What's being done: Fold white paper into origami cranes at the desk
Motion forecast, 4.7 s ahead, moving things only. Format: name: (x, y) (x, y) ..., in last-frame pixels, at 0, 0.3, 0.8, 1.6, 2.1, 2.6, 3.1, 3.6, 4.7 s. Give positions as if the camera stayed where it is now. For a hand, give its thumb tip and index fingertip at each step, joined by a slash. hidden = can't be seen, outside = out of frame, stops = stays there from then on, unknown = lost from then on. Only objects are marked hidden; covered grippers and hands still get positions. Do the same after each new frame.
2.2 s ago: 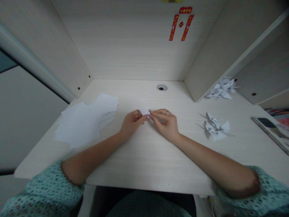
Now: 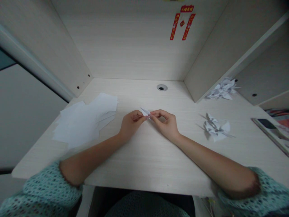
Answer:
partly folded white paper crane: (146, 113) (147, 114) (146, 115) (145, 117) (144, 119) (144, 119) (144, 118) (143, 117) (144, 119)
left hand: (148, 118)/(144, 120) (148, 116)/(145, 118) (148, 115)/(141, 108) (147, 115)/(145, 120) (147, 115)/(145, 121) (147, 115)/(145, 121) (145, 112)/(146, 118) (142, 108)/(146, 115) (145, 112)/(143, 122)
right hand: (150, 116)/(150, 115) (149, 117)/(150, 117) (148, 117)/(149, 116) (148, 118)/(151, 111) (144, 121)/(146, 125) (144, 122)/(146, 126) (146, 121)/(146, 125) (147, 119)/(145, 120) (147, 122)/(145, 118)

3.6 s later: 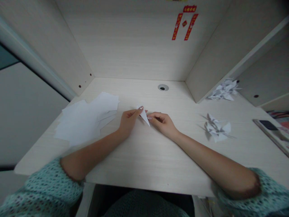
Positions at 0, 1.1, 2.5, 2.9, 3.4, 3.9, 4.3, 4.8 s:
left hand: (143, 108)/(147, 115) (146, 111)/(144, 121) (149, 114)/(144, 125) (148, 113)/(148, 122) (147, 114)/(149, 117) (149, 114)/(149, 119) (148, 113)/(147, 119) (148, 113)/(147, 112)
right hand: (148, 119)/(146, 120) (148, 121)/(146, 117) (146, 121)/(146, 121) (147, 121)/(146, 119) (148, 118)/(149, 117) (148, 118)/(151, 115) (147, 119)/(150, 115) (147, 118)/(149, 122)

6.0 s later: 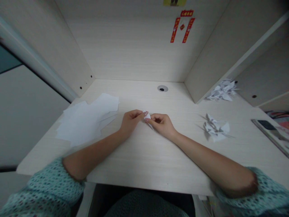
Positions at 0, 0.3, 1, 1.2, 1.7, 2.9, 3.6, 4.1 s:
partly folded white paper crane: (148, 117) (147, 115) (149, 111) (147, 112) (146, 114) (147, 116) (147, 113) (146, 111)
right hand: (145, 120)/(149, 125) (147, 118)/(147, 121) (150, 116)/(149, 110) (147, 121)/(145, 112) (151, 119)/(144, 113) (147, 119)/(147, 117) (148, 119)/(146, 117) (150, 116)/(147, 115)

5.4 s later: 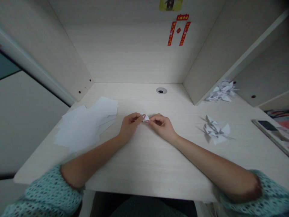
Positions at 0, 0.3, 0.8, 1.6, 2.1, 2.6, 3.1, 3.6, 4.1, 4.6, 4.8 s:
left hand: (145, 116)/(142, 123) (144, 115)/(145, 120) (143, 114)/(143, 120) (145, 116)/(143, 123) (145, 115)/(142, 123) (143, 115)/(143, 122) (146, 117)/(146, 115) (146, 118)/(146, 116) (144, 115)/(145, 119) (144, 114)/(146, 115) (145, 115)/(146, 116)
right hand: (147, 121)/(148, 124) (146, 122)/(147, 125) (147, 121)/(147, 121) (147, 122)/(146, 115) (146, 122)/(146, 117) (147, 120)/(147, 123) (149, 118)/(147, 117) (148, 119)/(147, 118) (149, 119)/(147, 117) (147, 122)/(147, 115) (148, 122)/(147, 114)

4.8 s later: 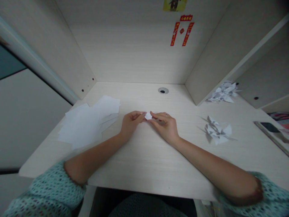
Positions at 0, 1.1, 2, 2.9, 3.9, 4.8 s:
left hand: (147, 114)/(147, 115) (149, 118)/(148, 116) (150, 120)/(147, 117) (150, 119)/(148, 116) (151, 121)/(150, 114) (153, 124)/(149, 111)

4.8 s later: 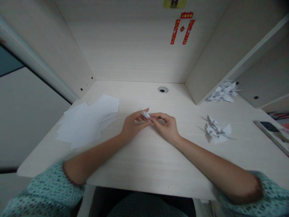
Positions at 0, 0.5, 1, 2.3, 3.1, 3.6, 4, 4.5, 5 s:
left hand: (153, 123)/(149, 110) (149, 120)/(149, 111) (146, 117)/(148, 111) (146, 116)/(147, 108) (147, 116)/(150, 111) (147, 118)/(147, 117) (147, 116)/(147, 116) (148, 117)/(148, 118) (150, 120)/(149, 119)

